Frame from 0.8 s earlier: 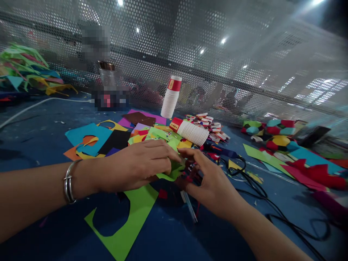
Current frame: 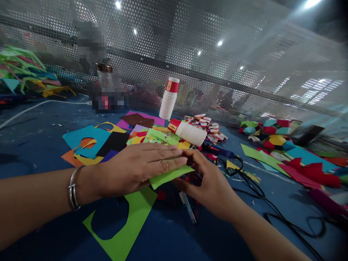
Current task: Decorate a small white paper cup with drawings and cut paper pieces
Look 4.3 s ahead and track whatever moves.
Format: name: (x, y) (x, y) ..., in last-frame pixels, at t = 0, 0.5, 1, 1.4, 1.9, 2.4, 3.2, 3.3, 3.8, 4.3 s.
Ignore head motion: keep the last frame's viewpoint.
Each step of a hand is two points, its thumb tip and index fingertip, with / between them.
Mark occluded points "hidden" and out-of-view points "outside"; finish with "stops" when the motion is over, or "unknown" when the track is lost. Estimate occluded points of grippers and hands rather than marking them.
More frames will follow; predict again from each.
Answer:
small white paper cup: hidden (178, 176) (175, 173) (173, 170) (171, 166) (164, 167) (162, 178) stops
lime green paper piece: (170, 176) (171, 175) (173, 183) (173, 177) (162, 161) (147, 178) (143, 188) (143, 191) (144, 193) (144, 193)
left hand: (156, 167)/(185, 162) (171, 169)/(188, 154) (174, 186)/(187, 164) (165, 171)/(186, 161) (164, 168)/(184, 155) (166, 167)/(178, 161) (157, 182)/(168, 183) (156, 183)/(167, 186) (169, 178)/(168, 182) (171, 173)/(166, 184)
right hand: (175, 181)/(175, 157) (172, 181)/(174, 161) (175, 180)/(175, 160) (173, 176)/(176, 158) (176, 173)/(175, 161) (179, 170)/(177, 170) (178, 179)/(180, 185) (179, 180)/(180, 186) (178, 181)/(178, 185) (177, 179)/(176, 183)

